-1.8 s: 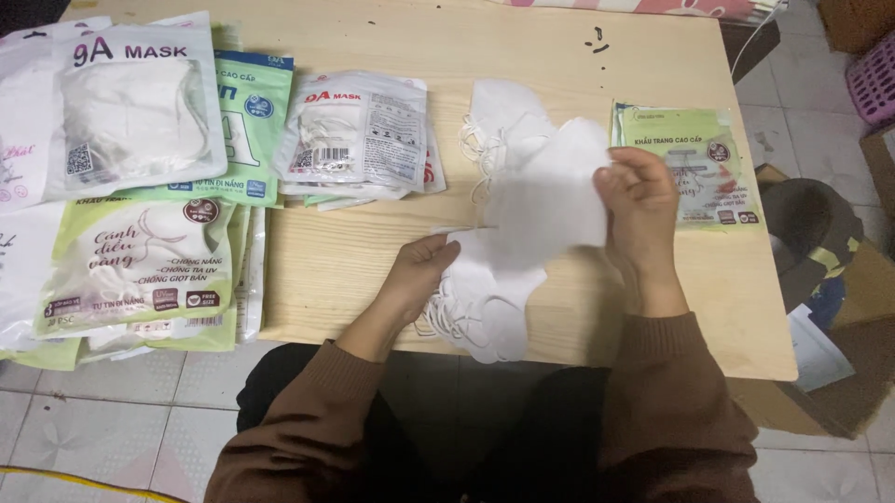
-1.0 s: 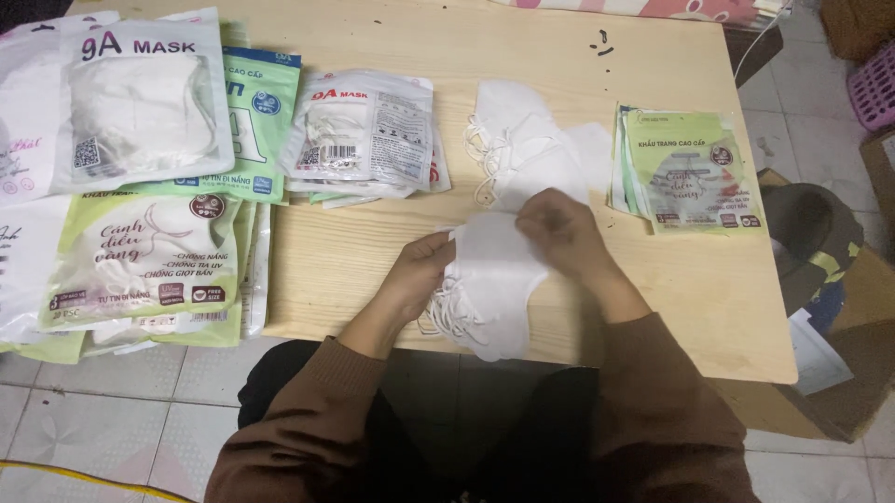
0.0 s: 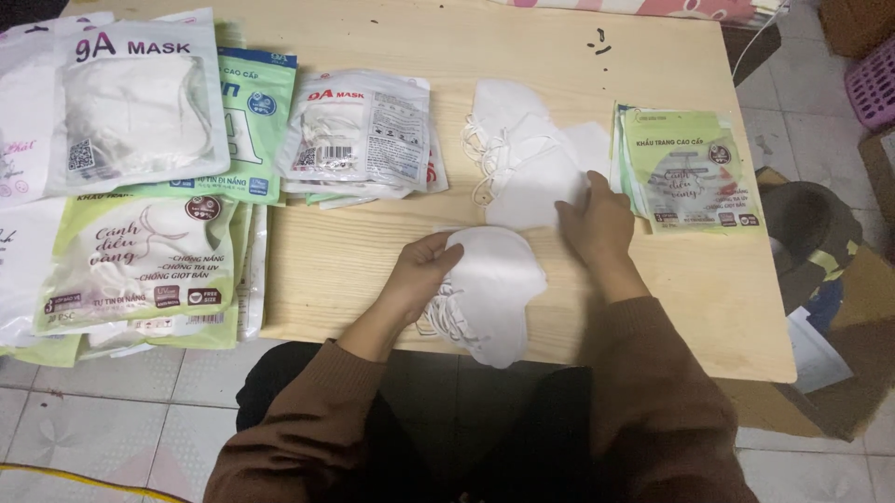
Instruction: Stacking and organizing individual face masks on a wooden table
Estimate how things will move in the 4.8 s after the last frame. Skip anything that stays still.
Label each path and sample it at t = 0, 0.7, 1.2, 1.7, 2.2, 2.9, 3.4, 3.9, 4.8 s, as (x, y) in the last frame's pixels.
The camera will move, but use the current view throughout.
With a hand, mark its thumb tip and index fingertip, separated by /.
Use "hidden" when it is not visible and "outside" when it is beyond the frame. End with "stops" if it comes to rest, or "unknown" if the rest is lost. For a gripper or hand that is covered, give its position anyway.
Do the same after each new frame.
stack of white masks: (484, 300) (483, 300) (485, 302) (488, 303) (488, 300) (487, 302) (488, 303) (488, 310) (491, 321)
white face mask: (536, 182) (550, 216) (493, 286) (497, 289) hidden hidden hidden hidden hidden
white face mask: hidden hidden (536, 177) (535, 182) (543, 189) (493, 288) (493, 289) hidden hidden
white face mask: hidden hidden hidden hidden hidden (567, 156) (555, 153) (484, 279) (498, 297)
left hand: (462, 244)/(467, 235) (463, 243)/(468, 235) (462, 241)/(467, 239) (460, 252)/(458, 219) (460, 236)/(471, 237) (462, 242)/(468, 246) (460, 241)/(467, 245) (459, 248)/(466, 244) (469, 246)/(482, 241)
right hand: (564, 206)/(593, 178) (577, 187)/(581, 175) (511, 243)/(512, 237) (559, 201)/(599, 176) (584, 189)/(584, 179) (578, 208)/(567, 192) (570, 195)/(565, 158) (513, 261)/(505, 259) (504, 244)/(491, 240)

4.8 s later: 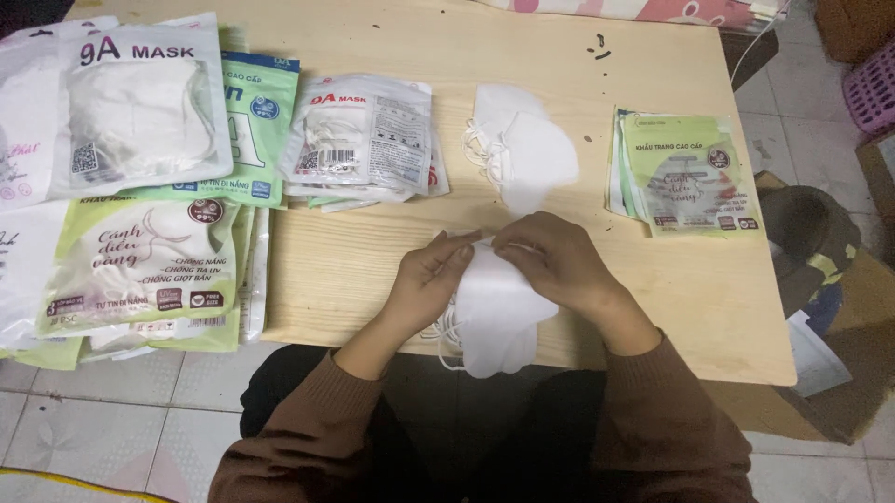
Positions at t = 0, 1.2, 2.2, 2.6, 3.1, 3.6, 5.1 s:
stack of white masks: (492, 321) (423, 249) (526, 188) stops
white face mask: (499, 298) (427, 236) hidden hidden hidden hidden hidden
white face mask: (537, 159) (544, 213) (466, 283) (455, 282) hidden hidden hidden
white face mask: hidden hidden (537, 197) (537, 275) (479, 292) (472, 292) (470, 284)
left hand: (470, 247)/(483, 242) (358, 206)/(370, 201) (450, 239)/(464, 232) (445, 235)/(461, 229) (458, 237)/(476, 233) (458, 238)/(476, 240) (450, 235)/(466, 227)
right hand: (505, 246)/(493, 241) (546, 192)/(570, 182) (580, 174)/(583, 169) (544, 217)/(543, 200) (482, 248)/(483, 237) (474, 245)/(474, 231) (562, 206)/(593, 179)

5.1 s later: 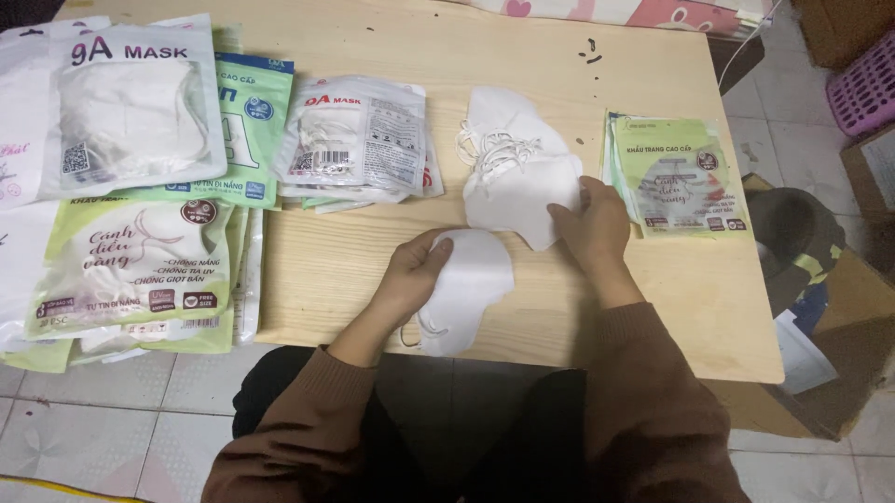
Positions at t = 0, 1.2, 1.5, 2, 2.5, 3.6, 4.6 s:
white face mask: (526, 197) (504, 259) (470, 286) (469, 285) (469, 286) hidden hidden
white face mask: hidden hidden (525, 191) (525, 191) (523, 195) (470, 287) (466, 286)
right hand: (556, 209)/(586, 182) (535, 227)/(528, 217) (481, 249)/(475, 241) (550, 195)/(551, 188) (561, 198)/(573, 180) (471, 250)/(472, 246) (566, 204)/(574, 189)

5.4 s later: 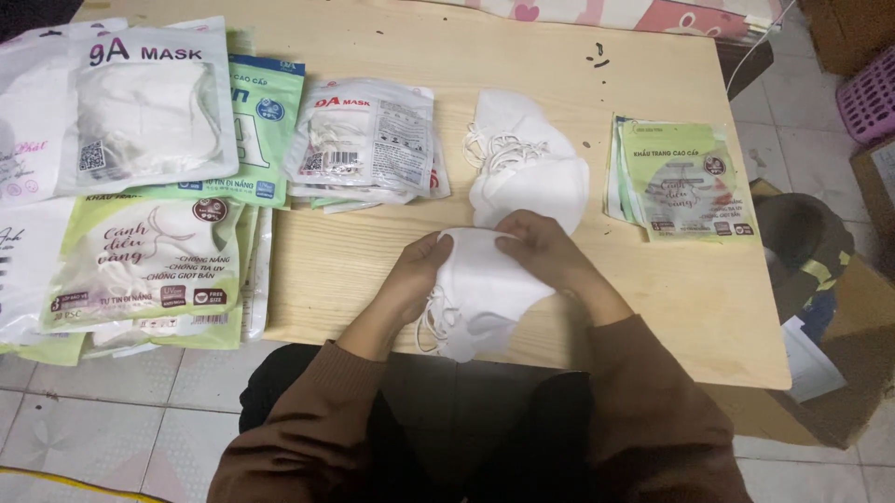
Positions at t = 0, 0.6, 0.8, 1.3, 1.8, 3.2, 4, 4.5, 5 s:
white face mask: (533, 191) (533, 191) (533, 191) (531, 197) (531, 200) (482, 291) (484, 289) (479, 301) hidden
white face mask: hidden hidden hidden hidden hidden (533, 193) (533, 198) (536, 220) (482, 283)
right hand: (501, 244)/(496, 232) (556, 205)/(562, 192) (563, 211)/(585, 193) (561, 212)/(565, 205) (560, 211)/(578, 188) (492, 242)/(486, 239) (556, 212)/(581, 190) (573, 194)/(580, 180) (492, 259)/(490, 232)

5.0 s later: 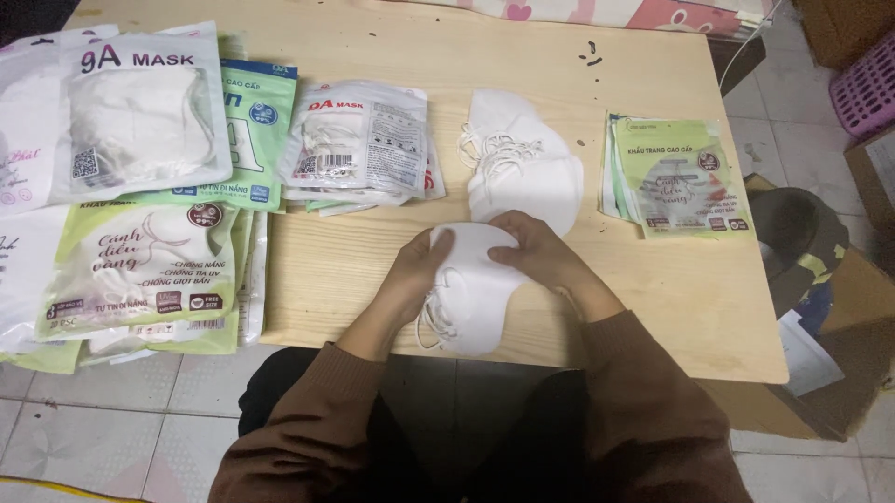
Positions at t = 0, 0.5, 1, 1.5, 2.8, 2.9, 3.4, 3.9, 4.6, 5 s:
white face mask: (529, 189) (529, 189) (525, 195) (527, 194) (478, 285) (477, 285) (477, 285) (478, 284) hidden hidden
white face mask: hidden hidden hidden hidden (526, 194) (527, 195) (527, 194) (548, 176) (481, 276) (477, 282)
right hand: (487, 258)/(485, 231) (546, 209)/(576, 188) (555, 203)/(581, 172) (579, 187)/(576, 183) (554, 209)/(581, 186) (556, 209)/(580, 186) (555, 211)/(576, 189) (585, 179)/(597, 170) (495, 244)/(493, 228) (493, 237)/(491, 225)

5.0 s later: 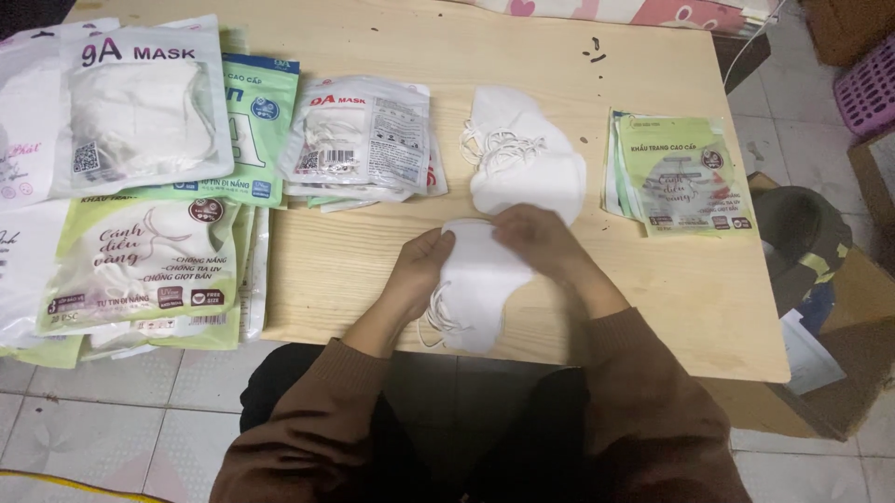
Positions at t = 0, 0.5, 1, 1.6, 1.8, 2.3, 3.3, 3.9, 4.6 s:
white face mask: (531, 183) (530, 187) (531, 188) (491, 273) (487, 280) (487, 287) (483, 284) hidden hidden
white face mask: hidden hidden hidden (533, 184) (533, 184) (533, 184) (532, 188) (522, 251) (488, 284)
right hand: (495, 233)/(493, 221) (553, 207)/(578, 186) (562, 192)/(563, 186) (504, 256)/(495, 234) (501, 265)/(489, 244) (496, 266)/(481, 249) (565, 207)/(582, 190) (538, 207)/(536, 199) (502, 235)/(500, 232)

